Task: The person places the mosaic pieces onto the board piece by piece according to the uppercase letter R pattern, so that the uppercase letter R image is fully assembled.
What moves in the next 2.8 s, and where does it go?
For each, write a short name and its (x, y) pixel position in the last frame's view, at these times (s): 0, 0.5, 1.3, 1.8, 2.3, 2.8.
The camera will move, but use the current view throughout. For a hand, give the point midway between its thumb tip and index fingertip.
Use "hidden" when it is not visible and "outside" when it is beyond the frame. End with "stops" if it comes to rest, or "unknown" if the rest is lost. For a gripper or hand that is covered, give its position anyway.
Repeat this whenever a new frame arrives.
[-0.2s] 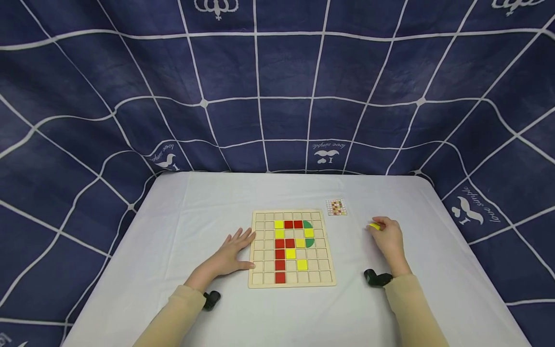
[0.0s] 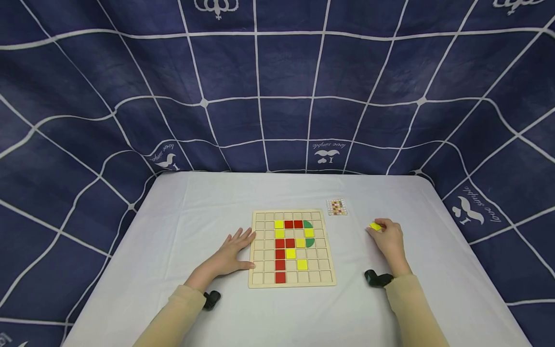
yellow square tile: (376, 227) (373, 227) (371, 226) (344, 233) (319, 264) (315, 275)
right hand: (373, 228) (374, 230) (375, 229) (345, 234) (317, 265) (312, 276)

